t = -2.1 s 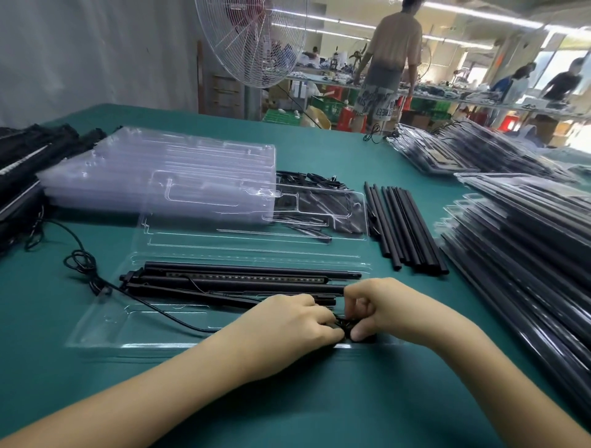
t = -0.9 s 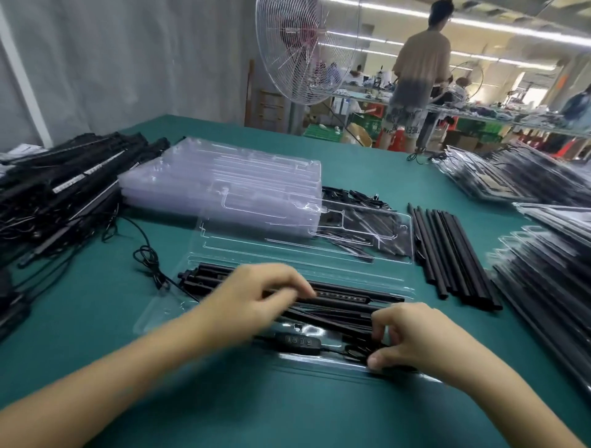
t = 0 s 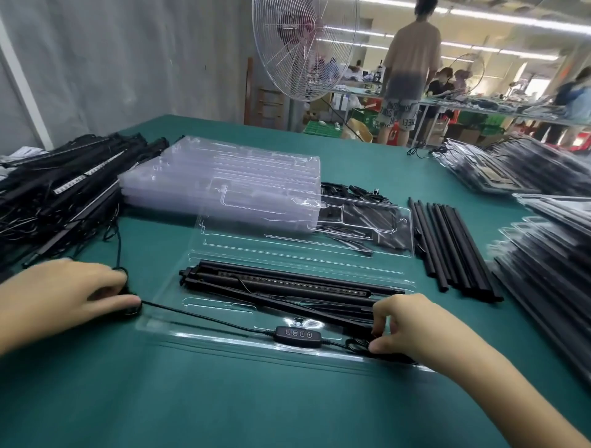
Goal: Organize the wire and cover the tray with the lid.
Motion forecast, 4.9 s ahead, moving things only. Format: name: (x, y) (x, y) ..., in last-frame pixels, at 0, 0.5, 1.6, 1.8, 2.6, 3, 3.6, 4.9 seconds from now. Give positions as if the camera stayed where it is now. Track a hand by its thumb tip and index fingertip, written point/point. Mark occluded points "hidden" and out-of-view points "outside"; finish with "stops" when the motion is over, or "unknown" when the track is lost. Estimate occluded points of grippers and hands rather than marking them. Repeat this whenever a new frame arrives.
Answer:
clear plastic clamshell tray with black lamp parts: (291, 297) (291, 297) (291, 297) (298, 295) (298, 306) (291, 311) (291, 308) (278, 291)
black cable with inline controller: (297, 336) (297, 337) (296, 337) (296, 336) (300, 335) (300, 335) (301, 318) (297, 312)
left hand: (135, 295)/(98, 296) (238, 304)/(240, 304) (265, 172)/(259, 151) (277, 174)/(268, 191) (274, 313)/(315, 310) (282, 335)/(311, 305) (284, 340)/(305, 284) (284, 308)/(268, 300)
right hand: (360, 344)/(376, 332) (363, 348)/(378, 329) (366, 348)/(395, 326) (365, 348)/(396, 323) (390, 356)/(378, 354) (435, 335)/(470, 367) (421, 307)/(435, 321) (407, 304)/(414, 306)

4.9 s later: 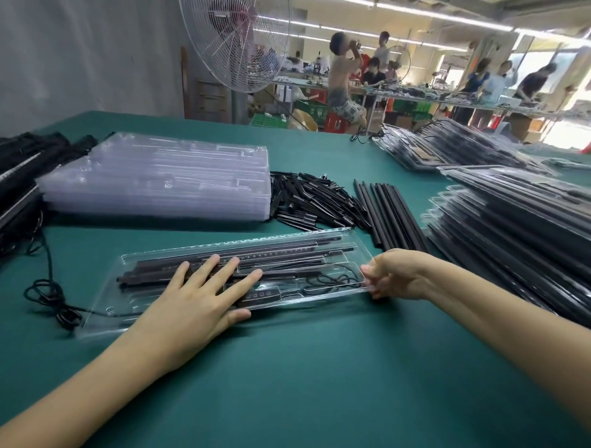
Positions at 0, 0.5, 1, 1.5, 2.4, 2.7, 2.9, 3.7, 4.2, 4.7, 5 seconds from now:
clear plastic clamshell tray with black lamp parts: (235, 277) (230, 273) (229, 274) (253, 269) (264, 255) (262, 256) (262, 254) (270, 248) stops
black cable with inline controller: (259, 297) (253, 292) (252, 290) (276, 284) (287, 270) (290, 270) (291, 263) (300, 252) stops
left hand: (244, 294)/(228, 291) (238, 294)/(224, 296) (243, 290)/(237, 282) (228, 304)/(240, 263) (266, 299)/(260, 262) (260, 298)/(257, 255) (269, 298)/(264, 254) (260, 218)/(221, 229) stops
right hand: (359, 274)/(365, 274) (355, 271)/(363, 273) (351, 271)/(356, 273) (379, 240)/(385, 250) (278, 265)/(283, 260) (279, 257)/(284, 257) (283, 257)/(287, 251) (284, 238)/(288, 236) (286, 244)/(292, 234) (283, 249)/(290, 243) (286, 250)/(290, 244)

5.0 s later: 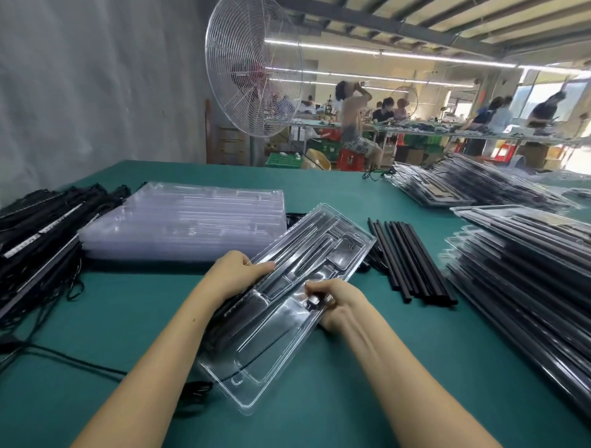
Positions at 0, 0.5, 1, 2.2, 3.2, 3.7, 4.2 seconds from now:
clear plastic clamshell tray with black lamp parts: (286, 297) (288, 293) (291, 297) (312, 268) (301, 271) stops
black cable with inline controller: (316, 300) (320, 291) (322, 296) (319, 296) (307, 302) stops
left hand: (275, 263)/(240, 272) (278, 260)/(245, 268) (281, 263)/(249, 271) (318, 276)/(321, 283) (307, 283)/(301, 280) (309, 283)/(301, 279) (305, 285)/(299, 288)
right hand: (303, 295)/(307, 289) (302, 281)/(308, 280) (305, 288)/(311, 282) (304, 282)/(309, 285) (295, 287)/(304, 286) stops

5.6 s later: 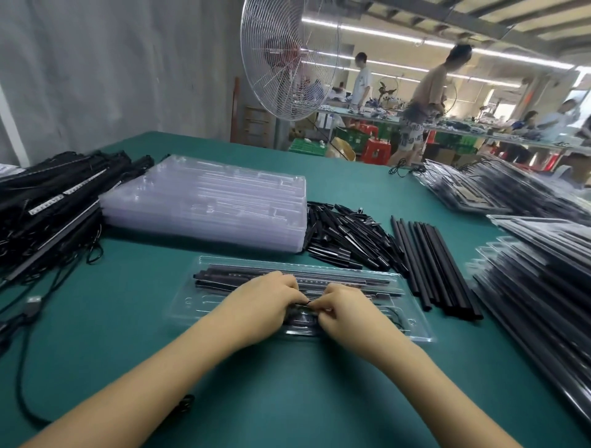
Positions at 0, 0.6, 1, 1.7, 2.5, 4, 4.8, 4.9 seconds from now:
left hand: (288, 294)/(316, 288) (288, 301)/(312, 304) (293, 297)/(299, 305) (284, 303)/(308, 308) (289, 304)/(300, 306) (288, 303)/(306, 304) (283, 310)/(308, 306) (284, 310)/(308, 306)
right hand: (319, 308)/(303, 306) (312, 307)/(295, 308) (309, 305)/(300, 312) (305, 322)/(307, 326) (303, 316)/(303, 320) (306, 307)/(298, 306) (319, 308)/(305, 312) (317, 307)/(303, 312)

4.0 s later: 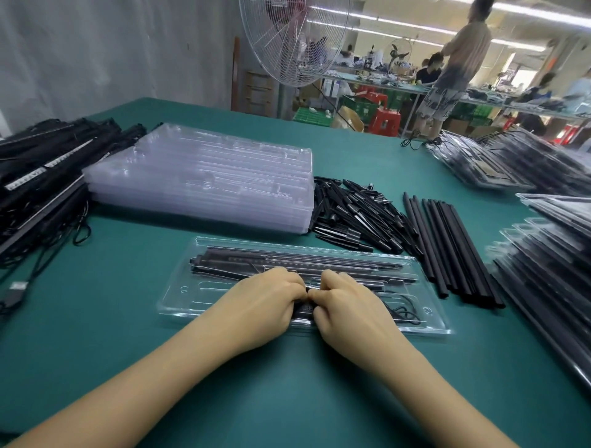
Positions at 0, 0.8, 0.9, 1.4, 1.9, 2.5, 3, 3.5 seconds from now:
clear plastic clamshell tray with black lamp parts: (303, 286) (304, 286) (305, 286) (305, 285) (306, 285) (300, 257) (328, 243) (328, 294)
black cable with inline controller: (303, 312) (309, 312) (309, 311) (307, 310) (311, 308) (302, 278) (338, 255) (372, 309)
left hand: (293, 290)/(313, 291) (287, 298)/(315, 294) (289, 298)/(315, 293) (283, 294)/(310, 298) (175, 241)/(158, 264) (165, 225)/(157, 223) (209, 224)/(219, 221) (300, 255)/(322, 262)
right hand: (313, 295)/(304, 293) (328, 296)/(311, 300) (325, 295)/(309, 299) (335, 296)/(318, 303) (423, 282)/(432, 289) (433, 275)/(428, 274) (426, 240)/(414, 233) (380, 241)/(400, 224)

